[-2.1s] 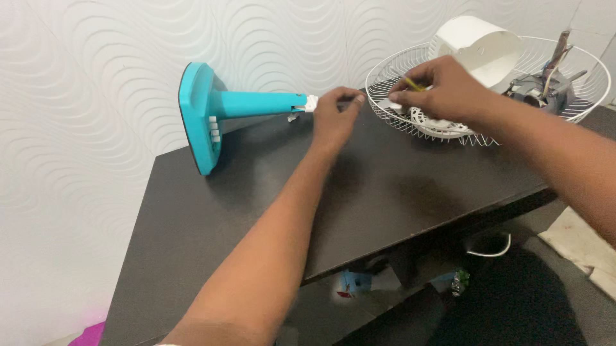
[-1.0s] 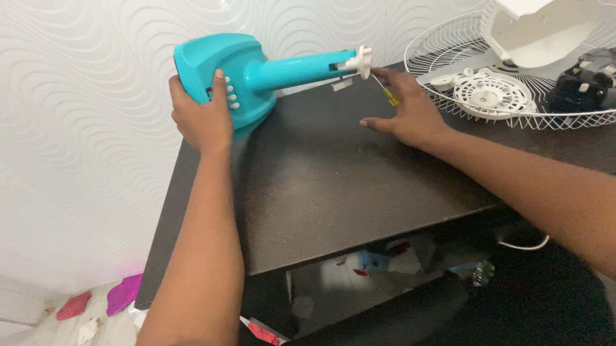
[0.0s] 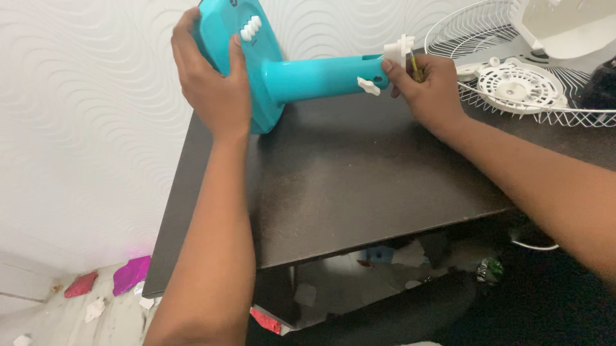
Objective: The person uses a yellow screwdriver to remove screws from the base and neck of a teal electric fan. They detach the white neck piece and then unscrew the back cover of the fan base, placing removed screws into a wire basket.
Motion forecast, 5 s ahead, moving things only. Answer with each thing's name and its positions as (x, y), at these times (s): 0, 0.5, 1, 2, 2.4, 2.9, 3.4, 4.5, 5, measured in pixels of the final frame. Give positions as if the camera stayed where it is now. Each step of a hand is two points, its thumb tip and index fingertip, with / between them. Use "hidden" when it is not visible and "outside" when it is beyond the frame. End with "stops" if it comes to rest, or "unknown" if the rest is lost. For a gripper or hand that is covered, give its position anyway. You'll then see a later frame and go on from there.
yellow screwdriver: (415, 67) (409, 63) (408, 71) (387, 77) (392, 78) (376, 81) (385, 75) (370, 88) (378, 84)
white wing knob: (369, 86) (368, 79) (368, 96) (374, 94) (365, 95) (369, 100) (372, 86) (371, 98) (361, 91)
left hand: (238, 41)/(201, 11) (361, 97)/(361, 47) (361, 100)/(355, 62) (354, 112)/(342, 64) (353, 108)/(340, 64) (355, 104)/(343, 58) (354, 100)/(335, 54) (349, 104)/(337, 68) (350, 108)/(348, 76)
right hand: (384, 65)/(392, 85) (384, 63)/(389, 83) (391, 78)/(396, 97) (366, 97)/(377, 84) (371, 93)/(383, 88) (382, 97)/(370, 82) (374, 93)/(389, 64) (367, 101)/(378, 82) (368, 86)/(383, 82)

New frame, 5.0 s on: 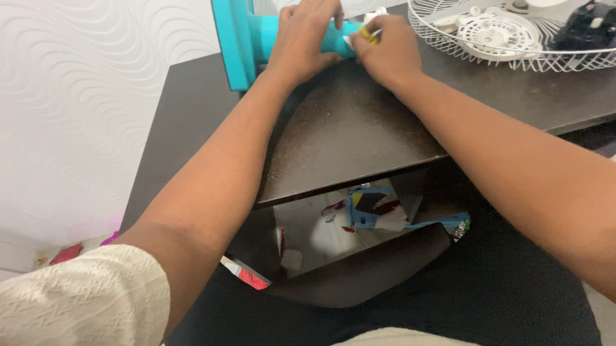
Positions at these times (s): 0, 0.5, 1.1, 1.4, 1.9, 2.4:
yellow screwdriver: (366, 35) (395, 18) hidden hidden hidden hidden
left hand: (337, 59)/(335, 21) (340, 68)/(335, 36) (343, 76)/(328, 53) (343, 71)/(333, 40) (343, 73)/(331, 41) unknown
right hand: (356, 37)/(371, 34) (380, 16)/(379, 29) (392, 19)/(384, 26) (393, 13)/(385, 29) (395, 10)/(383, 24) (391, 16)/(382, 30)

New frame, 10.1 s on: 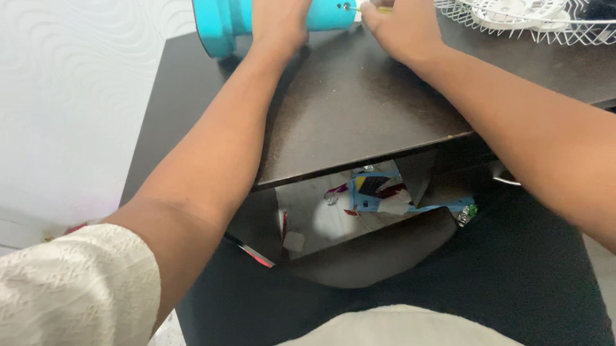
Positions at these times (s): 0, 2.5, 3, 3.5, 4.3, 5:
yellow screwdriver: (377, 10) outside outside outside outside outside

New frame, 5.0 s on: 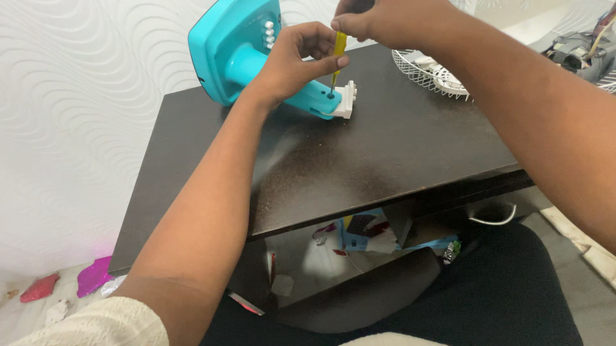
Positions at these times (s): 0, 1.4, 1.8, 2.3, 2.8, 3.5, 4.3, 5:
teal fan stand: (248, 65) (248, 65) (250, 60) (258, 63) (264, 63) (270, 60) (271, 61) (263, 65)
yellow screwdriver: (338, 54) (303, 23) (296, 29) (310, 63) (311, 61) (335, 74) (336, 69) (331, 73)
small metal nut: hidden hidden (331, 114) (331, 114) (332, 118) (487, 49) hidden hidden
left hand: (348, 60)/(343, 50) (307, 18)/(307, 20) (313, 39)/(301, 33) (322, 75)/(315, 57) (324, 68)/(317, 53) (348, 76)/(344, 64) (342, 74)/(342, 61) (317, 89)/(317, 68)
right hand: (343, 29)/(343, 22) (328, 49)/(338, 27) (341, 102)/(336, 65) (345, 107)/(340, 76) (336, 121)/(333, 117) (489, 50)/(489, 47) (476, 37)/(478, 33) (370, 60)/(382, 52)

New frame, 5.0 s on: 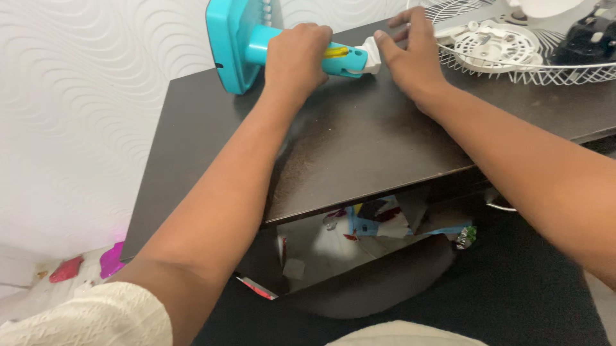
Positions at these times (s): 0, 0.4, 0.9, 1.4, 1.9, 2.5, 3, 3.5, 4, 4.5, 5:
yellow screwdriver: (334, 52) (336, 58) (341, 51) (334, 41) (334, 43) (357, 24) (356, 13) (346, 18) (375, 45) (388, 51) (394, 55)
long metal bolt: hidden hidden hidden hidden hidden hidden (361, 36) (374, 28) (416, 52) (527, 24) (512, 29)
left hand: (319, 70)/(319, 47) (331, 89)/(325, 40) (341, 75)/(327, 44) (336, 60)/(319, 35) (336, 59)/(320, 36) (371, 29)/(353, 17) (372, 21)/(348, 14) (376, 19)/(362, 25) (416, 43)/(411, 53) (423, 48)/(418, 54) (428, 57)/(422, 59)
right hand: (375, 37)/(387, 27) (374, 49)/(380, 27) (382, 24)/(376, 18) (377, 28)/(369, 32) (381, 28)/(367, 33) (385, 21)/(360, 39) (375, 37)/(369, 46) (380, 44)/(378, 21) (421, 58)/(422, 47) (538, 26)/(544, 15) (536, 22)/(534, 11)

